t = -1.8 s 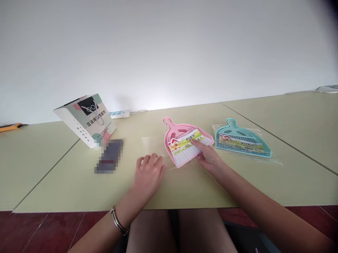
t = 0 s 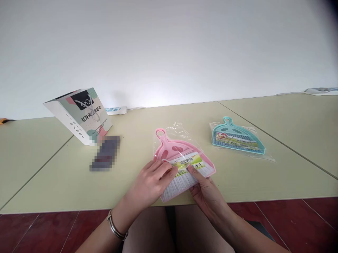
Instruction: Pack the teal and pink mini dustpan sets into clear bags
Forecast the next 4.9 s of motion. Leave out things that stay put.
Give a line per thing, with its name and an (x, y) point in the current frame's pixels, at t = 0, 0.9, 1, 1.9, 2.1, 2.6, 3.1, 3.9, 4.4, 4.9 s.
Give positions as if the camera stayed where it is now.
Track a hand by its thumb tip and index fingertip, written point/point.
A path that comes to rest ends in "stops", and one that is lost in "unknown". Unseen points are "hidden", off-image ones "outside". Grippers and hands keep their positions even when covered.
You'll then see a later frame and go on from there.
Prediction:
pink mini dustpan: (181, 165) (176, 165) (173, 164) (170, 160) (170, 161) (172, 173) (174, 171) (173, 172) (174, 172) (172, 166)
pink mini brush with white bristles: (177, 159) (173, 159) (172, 158) (169, 156) (169, 156) (172, 167) (173, 166) (172, 168) (173, 168) (171, 162)
yellow-green paper label card: (184, 164) (176, 160) (173, 160) (170, 156) (170, 159) (174, 172) (177, 172) (177, 174) (178, 175) (175, 170)
clear plastic bag: (174, 146) (172, 159) (170, 160) (170, 165) (170, 166) (173, 175) (175, 173) (174, 177) (176, 178) (172, 172)
left hand: (169, 174)/(179, 169) (164, 171)/(160, 156) (159, 168)/(158, 155) (159, 174)/(141, 159) (158, 175)/(141, 161) (161, 222)/(150, 166) (160, 181)/(143, 162) (159, 182)/(156, 182) (160, 177)/(158, 178) (155, 177)/(152, 174)
right hand: (186, 164)/(187, 158) (186, 169)/(182, 162) (190, 178)/(186, 178) (191, 169)/(195, 157) (194, 182)/(197, 164) (199, 191)/(190, 191) (198, 183)/(191, 181) (200, 179)/(196, 175) (200, 181)/(199, 169) (194, 193)/(190, 192)

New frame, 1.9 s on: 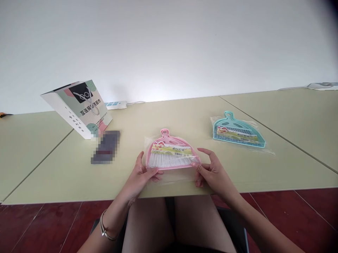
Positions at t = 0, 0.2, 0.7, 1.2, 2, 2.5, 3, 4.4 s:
pink mini dustpan: (171, 153) (170, 154) (173, 166) (176, 165) (175, 167) (176, 167) (174, 162) (177, 129)
pink mini brush with white bristles: (170, 150) (170, 150) (173, 160) (174, 160) (174, 162) (175, 162) (173, 156) (174, 127)
yellow-green paper label card: (171, 149) (172, 151) (175, 163) (177, 163) (177, 165) (178, 165) (176, 161) (176, 126)
clear plastic bag: (171, 157) (171, 158) (175, 168) (178, 167) (178, 173) (180, 174) (176, 167) (135, 117)
left hand: (160, 167)/(141, 153) (159, 168)/(141, 155) (162, 211)/(151, 159) (161, 174)/(143, 155) (160, 174)/(157, 174) (161, 169)/(158, 171) (156, 170)/(153, 167) (125, 115)/(113, 111)
right hand: (192, 161)/(195, 150) (194, 174)/(198, 157) (199, 183)/(190, 182) (198, 175)/(191, 173) (200, 172)/(196, 167) (200, 173)/(199, 162) (195, 184)/(191, 184) (187, 131)/(185, 128)

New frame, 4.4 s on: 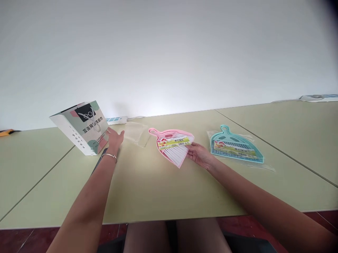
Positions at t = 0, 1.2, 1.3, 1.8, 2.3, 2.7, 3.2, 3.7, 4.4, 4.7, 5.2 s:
pink mini dustpan: (175, 145) (160, 139) (156, 138) (131, 128) (145, 139) (139, 135) stops
pink mini brush with white bristles: (172, 143) (163, 147) (162, 147) (169, 140) (164, 158) stops
yellow-green paper label card: (174, 143) (196, 133) stops
clear plastic bag: (135, 134) (132, 123) stops
teal mini dustpan: (235, 147) (235, 147) (235, 147) (235, 147) (233, 144) (236, 145) (173, 142) (162, 137) (181, 143) (169, 140) (144, 125)
teal mini brush with blue bristles: (233, 144) (233, 144) (233, 144) (233, 144) (232, 142) (234, 142) (172, 138) (160, 134) (178, 141) (167, 138) (186, 111)
yellow-green paper label card: (234, 150) (234, 150) (234, 150) (234, 150) (232, 148) (237, 149) (174, 148) (168, 142) (190, 142) (195, 142) (202, 142)
clear plastic bag: (237, 150) (237, 150) (237, 150) (237, 150) (233, 147) (237, 148) (174, 149) (159, 134) (134, 121) stops
left hand: (126, 132)/(115, 128) (157, 147)/(161, 138) (158, 149)/(159, 140) (138, 142)/(129, 143) (145, 160)/(148, 157) (135, 154)/(141, 142) (163, 131)/(159, 126) (148, 133)/(150, 141) (161, 143)/(158, 131) (155, 140)/(155, 134) (140, 134)/(132, 129)
right hand: (185, 146)/(183, 143) (159, 149)/(159, 146) (160, 150)/(162, 147) (172, 148)/(169, 148) (223, 129)/(223, 126) (240, 134)/(245, 139) (180, 127)/(182, 127) (174, 139)/(181, 140) (190, 140)/(195, 139) unknown

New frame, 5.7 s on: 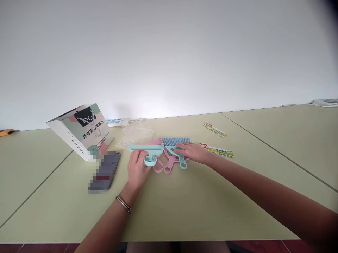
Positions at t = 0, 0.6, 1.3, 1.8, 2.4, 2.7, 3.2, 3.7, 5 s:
teal mini dustpan: (147, 148) (150, 147) (165, 192) (168, 155) (155, 148) (157, 150) (155, 150) (157, 151) (164, 178)
teal mini brush with blue bristles: (176, 148) (178, 148) (182, 148) (182, 148) (182, 148) (182, 148) (184, 154) (190, 162) (162, 180)
left hand: (152, 157)/(149, 157) (133, 148)/(129, 151) (153, 139)/(153, 142) (149, 145)/(158, 146) (143, 143)/(144, 142) (145, 144)/(147, 141) (145, 144)/(145, 141) (145, 144)/(147, 140) (161, 153)/(161, 158)
right hand: (186, 151)/(174, 152) (190, 146)/(183, 140) (174, 168)/(168, 168) (183, 148)/(188, 156) (187, 159)/(180, 149) (189, 159)/(182, 155) (190, 155)/(184, 156) (205, 138)/(206, 135) (171, 158)/(163, 153)

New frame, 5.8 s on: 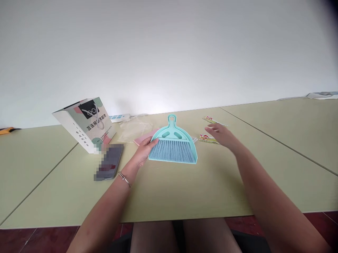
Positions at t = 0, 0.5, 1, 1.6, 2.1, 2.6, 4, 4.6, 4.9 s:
teal mini dustpan: (173, 144) (170, 141) (174, 142) (175, 139) (181, 138) (181, 138) (180, 141) (178, 143) (176, 144)
teal mini brush with blue bristles: (173, 141) (169, 139) (173, 138) (172, 135) (179, 132) (186, 129) (187, 135) (182, 139) (178, 141)
yellow-green paper label card: (210, 140) (214, 138) (179, 147) (175, 138) (179, 137) (181, 138) (179, 139) (178, 141) (175, 144)
clear plastic bag: (137, 128) (137, 128) (137, 128) (137, 128) (137, 128) (135, 128) (154, 127) (151, 132) (150, 132)
left hand: (160, 139)/(161, 139) (158, 137)/(158, 139) (160, 137)/(163, 139) (168, 142)/(161, 137) (161, 137)/(161, 136) (150, 129)/(145, 133) (157, 155)/(162, 142) (139, 143)/(134, 141) (145, 143)/(148, 145)
right hand: (204, 129)/(207, 130) (220, 135)/(230, 136) (182, 138)/(187, 140) (194, 131)/(205, 128) (183, 139)/(184, 134) (185, 138)/(184, 134) (182, 141)/(181, 136) (181, 142)/(181, 138) (180, 144)/(179, 139)

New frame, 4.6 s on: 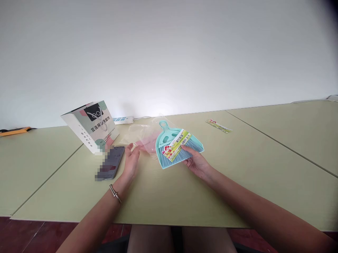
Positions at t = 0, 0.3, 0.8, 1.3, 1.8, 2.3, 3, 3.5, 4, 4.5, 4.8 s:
teal mini dustpan: (177, 146) (175, 148) (170, 151) (169, 154) (168, 154) (166, 152) (164, 147) (165, 141) stops
teal mini brush with blue bristles: (175, 143) (173, 145) (167, 148) (167, 150) (166, 150) (165, 149) (163, 145) (165, 139) stops
yellow-green paper label card: (176, 145) (174, 147) (170, 151) (170, 157) (169, 155) (164, 151) (163, 145) (165, 140) stops
clear plastic bag: (152, 134) (150, 135) (151, 135) (155, 136) (158, 136) (163, 145) (163, 146) (165, 144) (166, 146) (166, 144) (166, 141)
left hand: (139, 145)/(134, 143) (145, 146)/(148, 148) (164, 159)/(163, 151) (163, 163)/(163, 155) (160, 160)/(161, 152) (151, 148)/(157, 150) (156, 162)/(157, 147) (152, 151)/(151, 150) (150, 148)/(144, 158) (160, 169)/(154, 144) (150, 147)/(150, 153)
right hand: (180, 146)/(181, 142) (179, 148)/(178, 143) (174, 151)/(173, 145) (179, 148)/(179, 148) (185, 141)/(179, 145) (183, 144)/(178, 147) (180, 150)/(181, 151) (180, 149)/(183, 133) (180, 161)/(174, 143) (183, 149)/(183, 146) (182, 146)/(180, 141)

